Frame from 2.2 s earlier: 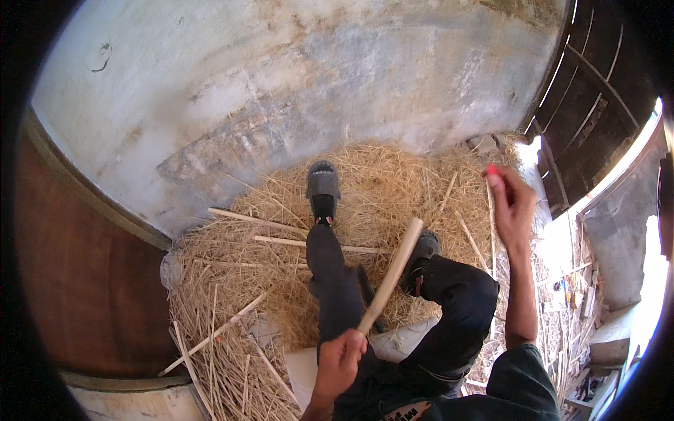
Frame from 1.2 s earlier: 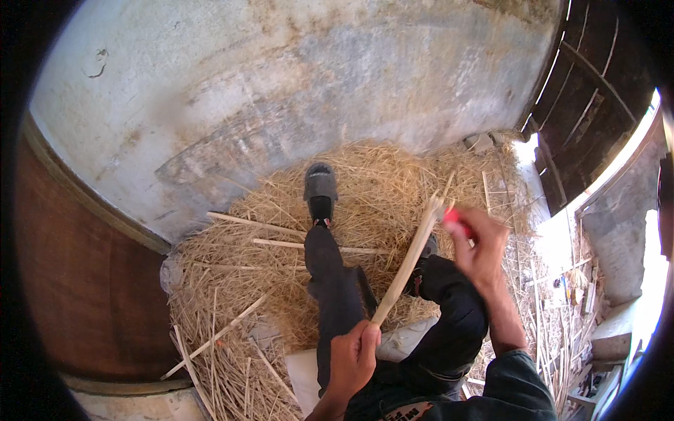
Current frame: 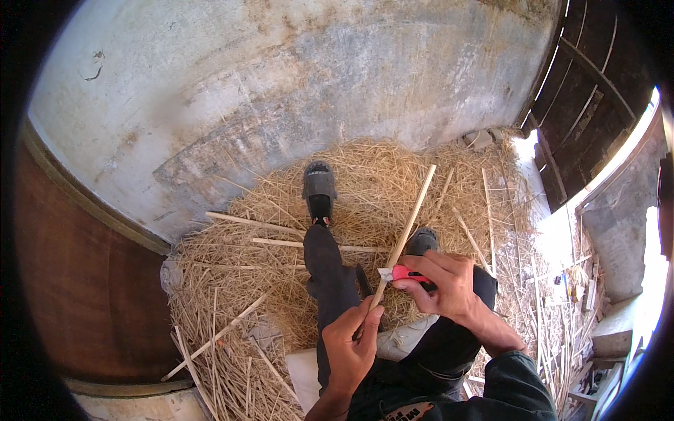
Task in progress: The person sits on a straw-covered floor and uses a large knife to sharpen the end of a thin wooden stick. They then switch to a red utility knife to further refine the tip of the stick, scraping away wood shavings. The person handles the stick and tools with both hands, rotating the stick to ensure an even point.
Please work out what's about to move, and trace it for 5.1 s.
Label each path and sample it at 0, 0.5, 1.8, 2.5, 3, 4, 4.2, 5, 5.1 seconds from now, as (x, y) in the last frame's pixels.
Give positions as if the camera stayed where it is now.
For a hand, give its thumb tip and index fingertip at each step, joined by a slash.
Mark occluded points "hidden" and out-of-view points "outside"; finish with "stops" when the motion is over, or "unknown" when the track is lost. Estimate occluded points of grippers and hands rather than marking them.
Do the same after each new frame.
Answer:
flat wooden stick: (400, 244) (405, 286) (398, 243) (399, 241) (394, 240) (362, 227) (372, 226) (386, 234) (386, 234)
red utility knife: (404, 274) (486, 180) (450, 244) (453, 240) (441, 245) (419, 250) (399, 270) stops
left hand: (378, 311)/(375, 296) (373, 338)/(377, 328) (376, 309)/(372, 291) (378, 307)/(370, 287) (378, 305)/(368, 285) (348, 293)/(371, 300) (354, 295)/(367, 300) (364, 303)/(367, 316) (363, 307)/(364, 312)
right hand: (397, 283)/(402, 266) (474, 185)/(479, 181) (410, 252)/(413, 236) (409, 250)/(413, 229) (401, 255)/(405, 249) (404, 268)/(410, 240) (390, 284)/(396, 259) (392, 277)/(399, 257) (392, 278)/(398, 259)

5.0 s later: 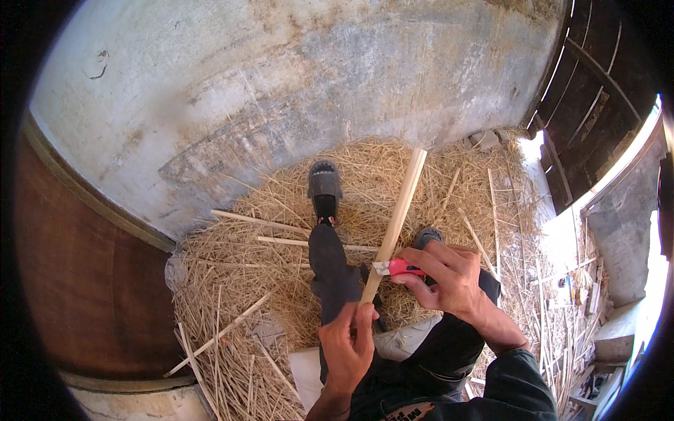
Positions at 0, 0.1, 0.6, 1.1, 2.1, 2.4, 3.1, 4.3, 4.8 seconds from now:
flat wooden stick: (392, 234) (391, 234) (382, 242) (372, 265) (387, 245) (413, 291) (391, 237) (391, 240) (392, 246)
red utility knife: (402, 267) (402, 268) (397, 266) (473, 168) (409, 261) (480, 161) (396, 287) (405, 282) (409, 270)
left hand: (368, 302)/(371, 316) (367, 307)/(368, 312) (360, 313)/(362, 319) (351, 323)/(359, 335) (363, 308)/(369, 332) (376, 341)/(378, 360) (368, 305)/(368, 322) (364, 305)/(367, 322) (372, 309)/(372, 324)
right hand: (397, 278)/(404, 258) (397, 279)/(404, 259) (394, 278)/(402, 254) (469, 174)/(470, 168) (403, 270)/(408, 251) (477, 165)/(478, 160) (389, 300)/(395, 274) (398, 295)/(404, 272) (401, 280)/(408, 257)

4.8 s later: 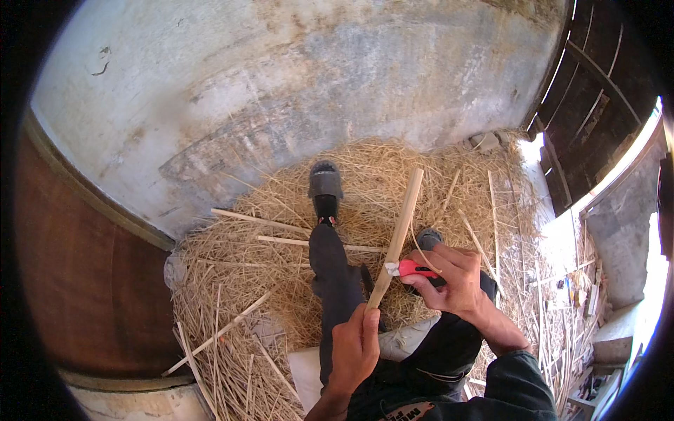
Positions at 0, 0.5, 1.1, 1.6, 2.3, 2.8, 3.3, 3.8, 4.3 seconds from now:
flat wooden stick: (395, 246) (395, 262) (386, 246) (395, 252) (379, 275) (388, 251) (402, 291) (386, 253) (383, 267)
red utility knife: (412, 269) (431, 229) (410, 273) (414, 264) (470, 197) (402, 272) (501, 145) (396, 281) (413, 248)
left hand: (375, 308)/(374, 324) (370, 323)/(368, 338) (367, 307)/(365, 321) (376, 314)/(371, 330) (364, 329)/(360, 341) (371, 311)/(364, 328) (373, 338)/(371, 348) (370, 315)/(367, 329) (369, 325)/(363, 339)
right hand: (404, 279)/(411, 257) (425, 239)/(432, 221) (403, 285)/(406, 267) (409, 272)/(414, 255) (462, 203)/(467, 188) (397, 281)/(402, 263) (497, 150)/(497, 143) (390, 292)/(395, 274) (407, 257)/(413, 240)

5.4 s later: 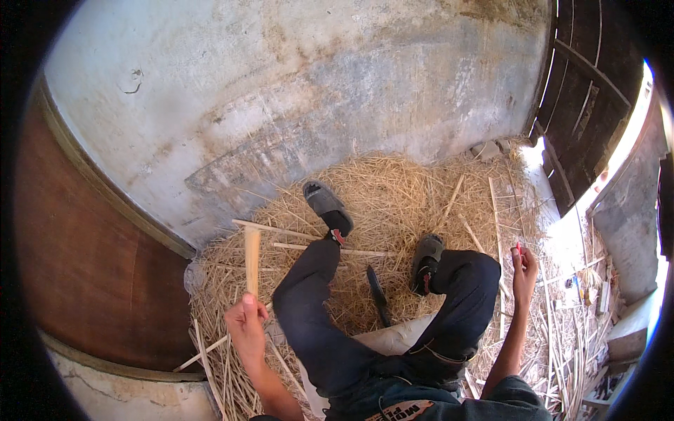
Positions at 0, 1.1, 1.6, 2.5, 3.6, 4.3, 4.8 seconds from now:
flat wooden stick: (252, 274) (390, 228) (408, 231) (395, 243) (385, 242) (390, 238) (399, 280)
red utility knife: (518, 249) (496, 244) (412, 273) (418, 228) (395, 261) (393, 268) (481, 175)
left hand: (248, 293)/(264, 317) (355, 286)/(374, 271) (380, 288)/(380, 272) (372, 290)/(380, 287) (363, 287)/(372, 300) (366, 283)/(373, 300) (370, 316)/(374, 337)
right hand: (515, 250)/(514, 249) (495, 249)/(488, 245) (400, 285)/(408, 264) (417, 225)/(424, 212) (392, 268)/(396, 255) (386, 276)/(392, 260) (466, 183)/(470, 179)

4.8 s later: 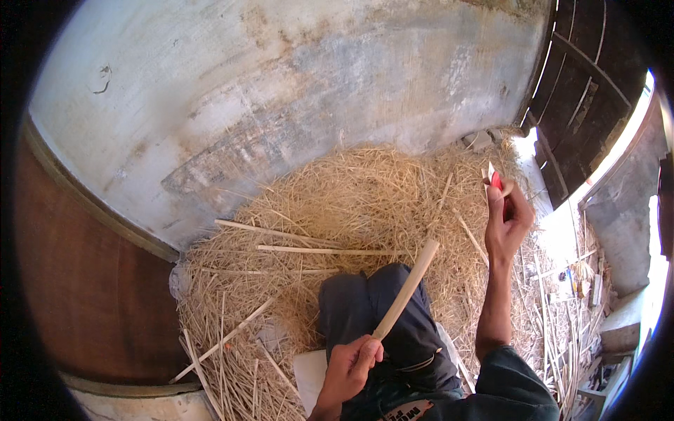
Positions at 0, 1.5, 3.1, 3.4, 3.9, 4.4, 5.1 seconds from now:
flat wooden stick: (403, 297) (394, 253) (389, 256) (398, 285) (390, 256) (385, 258) (384, 291)
red utility knife: (496, 182) (395, 293) (392, 289) (488, 177) (394, 292) (388, 292) (487, 168)
left hand: (374, 339)/(378, 358) (375, 304)/(375, 308) (374, 308)/(371, 298) (376, 327)/(375, 318) (369, 310)/(368, 300) (365, 313)/(363, 303) (356, 336)/(359, 325)
right hand: (480, 191)/(483, 186) (388, 302)/(393, 285) (387, 293)/(394, 278) (468, 195)/(471, 191) (388, 302)/(393, 286) (383, 300)/(390, 283) (479, 175)/(479, 171)

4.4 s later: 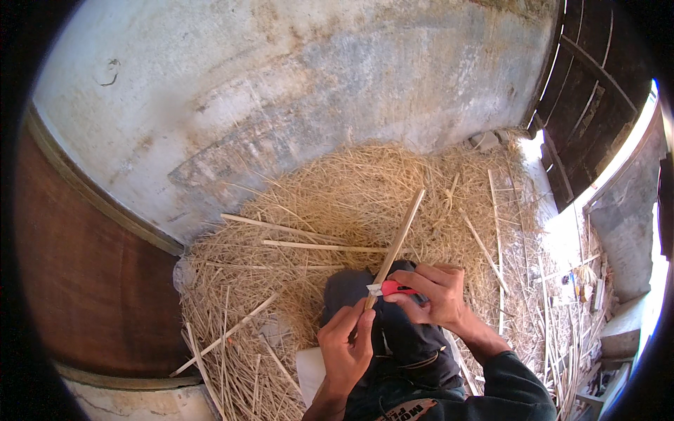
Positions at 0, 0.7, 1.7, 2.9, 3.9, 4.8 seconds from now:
flat wooden stick: (392, 255) (389, 288) (392, 251) (388, 256) (390, 260) (383, 255)
red utility knife: (394, 288) (494, 166) (406, 286) (407, 285) (399, 281) (415, 268)
left hand: (370, 310)/(369, 299) (361, 332)/(364, 322) (371, 306)/(374, 296) (372, 313)/(366, 299) (373, 318)/(367, 304) (363, 307)/(377, 308)
right hand: (389, 297)/(396, 279) (486, 173)/(485, 169) (398, 296)/(401, 275) (398, 290)/(403, 274) (391, 294)/(400, 274) (408, 276)/(412, 258)

